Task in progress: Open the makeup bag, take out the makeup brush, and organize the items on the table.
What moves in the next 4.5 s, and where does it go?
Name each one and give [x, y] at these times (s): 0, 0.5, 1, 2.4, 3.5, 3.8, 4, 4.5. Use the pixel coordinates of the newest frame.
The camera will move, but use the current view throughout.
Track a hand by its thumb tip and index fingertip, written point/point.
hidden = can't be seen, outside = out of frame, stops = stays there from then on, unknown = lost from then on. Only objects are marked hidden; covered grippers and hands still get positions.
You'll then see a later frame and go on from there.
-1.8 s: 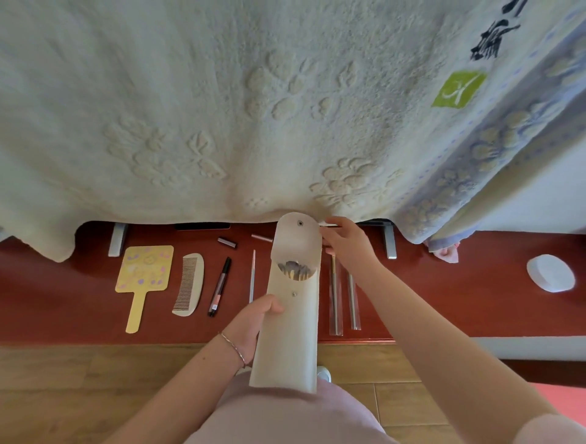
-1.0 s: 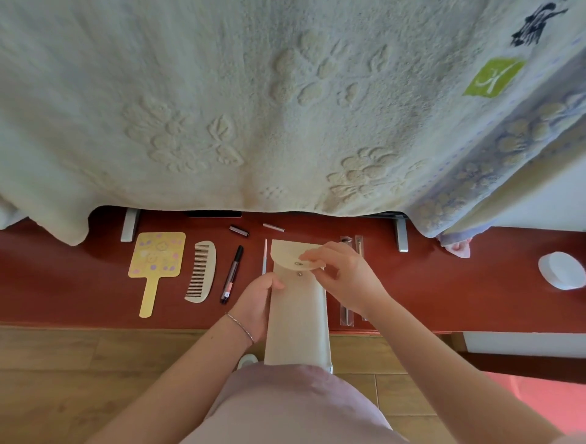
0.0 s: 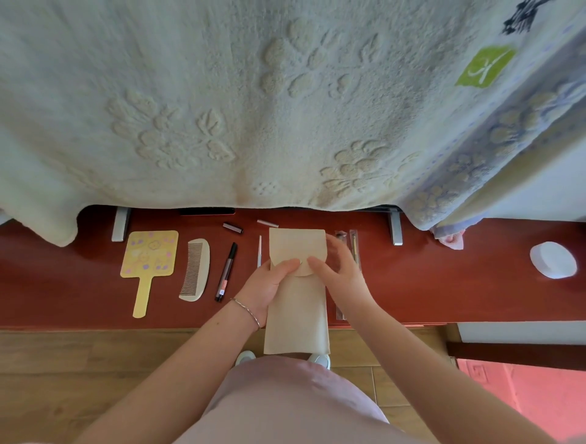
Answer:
cream makeup brush pouch: [297, 290] [302, 293] [304, 292] [304, 288] [311, 294] [307, 293] [306, 291] [306, 273]
right hand: [308, 259]/[316, 238] [305, 263]/[309, 254] [303, 264]/[307, 254] [303, 259]/[304, 249] [304, 264]/[305, 253] [298, 260]/[312, 239] [300, 274]/[321, 225] [308, 250]/[312, 238]

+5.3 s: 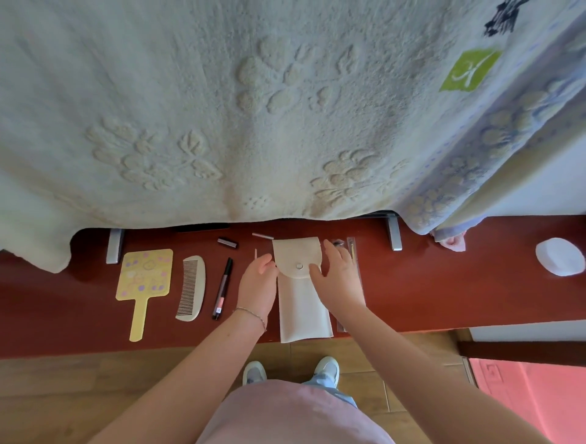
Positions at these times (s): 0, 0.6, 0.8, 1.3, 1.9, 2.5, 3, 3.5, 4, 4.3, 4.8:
round white powder compact: [559, 256] [559, 256] [559, 256] [559, 256] [559, 256] [559, 256] [559, 256] [560, 257] [576, 258] [563, 255] [559, 256]
left hand: [276, 264]/[271, 251] [350, 296]/[359, 275] [378, 300]/[390, 279] [470, 325]/[486, 304] [543, 320]/[549, 300] [539, 275]/[537, 253] [539, 285]/[529, 262] [559, 271]/[537, 249] [540, 253]/[533, 254] [536, 240]/[537, 245] [530, 243]/[542, 243]
right hand: [312, 263]/[326, 239] [443, 335]/[464, 310] [492, 373]/[519, 350] [570, 396]/outside outside outside [579, 265]/[566, 237] [563, 273]/[552, 235] [581, 272]/[564, 232] [584, 269]/[569, 225] [574, 270]/[554, 228]

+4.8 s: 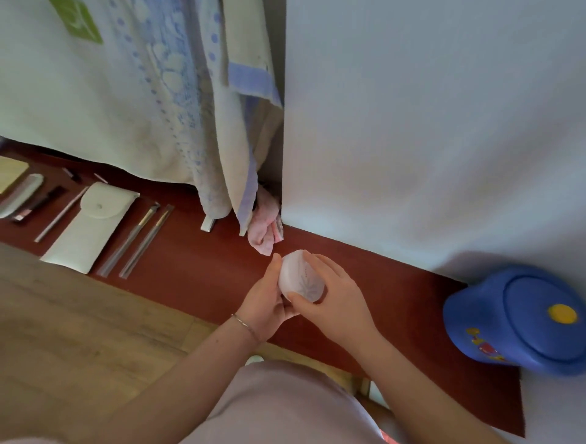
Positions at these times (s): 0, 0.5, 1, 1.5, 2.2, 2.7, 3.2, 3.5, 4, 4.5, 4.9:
round white powder compact: [301, 277] [280, 286] [256, 294] [180, 277] [173, 253] [174, 252] [176, 253] stops
left hand: [280, 254]/[308, 264] [256, 266]/[290, 276] [228, 275]/[259, 279] [158, 263]/[185, 265] [158, 244]/[168, 250] [159, 245]/[156, 258] [153, 249]/[144, 256] [132, 247]/[149, 236] [79, 221]/[94, 200] [69, 255]/[99, 221] [71, 265]/[107, 236]
right hand: [289, 290]/[303, 246] [275, 293]/[285, 251] [259, 303]/[265, 256] [196, 276]/[199, 238] [177, 264]/[193, 228] [178, 260]/[200, 228] [191, 257]/[210, 229] [204, 249]/[219, 229] [113, 231]/[124, 203] [110, 237]/[132, 212] [128, 250]/[150, 227]

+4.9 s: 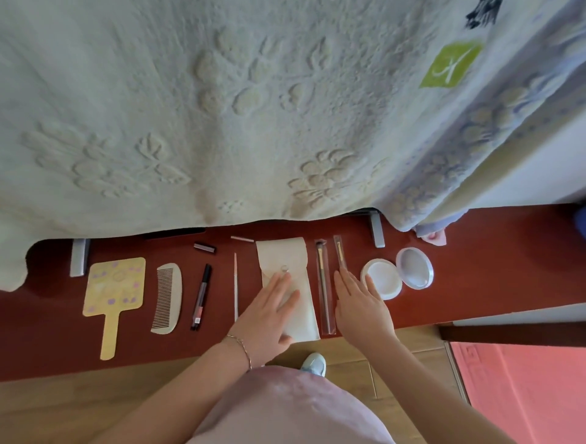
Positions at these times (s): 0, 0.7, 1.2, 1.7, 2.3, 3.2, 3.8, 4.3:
round white powder compact: [383, 278] [383, 278] [383, 278] [383, 278] [381, 277] [390, 269] stops
wider makeup brush in clear sleeve: [325, 287] [325, 283] [330, 280] [333, 279] stops
left hand: [291, 340]/[298, 294] [292, 341]/[298, 295] [301, 320]/[309, 278] [304, 318]/[312, 277] [308, 316]/[314, 273] [308, 313]/[315, 271] [298, 331]/[304, 288] [306, 314]/[312, 273]
right hand: [337, 297]/[335, 266] [327, 316]/[328, 290] [327, 301]/[325, 265] [333, 301]/[330, 265] [371, 289]/[370, 242] [350, 298]/[346, 253] [348, 300]/[343, 260] [337, 304]/[330, 265]

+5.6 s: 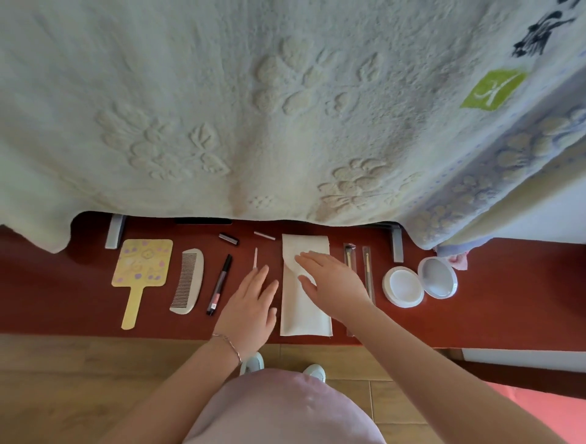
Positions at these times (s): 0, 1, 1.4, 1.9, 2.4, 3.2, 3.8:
thin pale pink cosmetic pencil: [255, 265] [253, 275] [249, 276] [247, 291] stops
short black pen cap: [228, 239] [228, 239] [228, 239] [228, 239] [228, 236] [244, 239] hidden
left hand: [271, 323]/[273, 294] [262, 330]/[265, 299] [262, 301]/[264, 274] [242, 317]/[242, 290] [225, 318]/[228, 292] [231, 315]/[235, 290] [195, 322]/[196, 289]
right hand: [299, 272]/[293, 250] [279, 257]/[274, 261] [278, 260]/[275, 259] [282, 247]/[272, 237] [236, 241]/[225, 237] [242, 251]/[236, 247] [234, 266]/[227, 258]

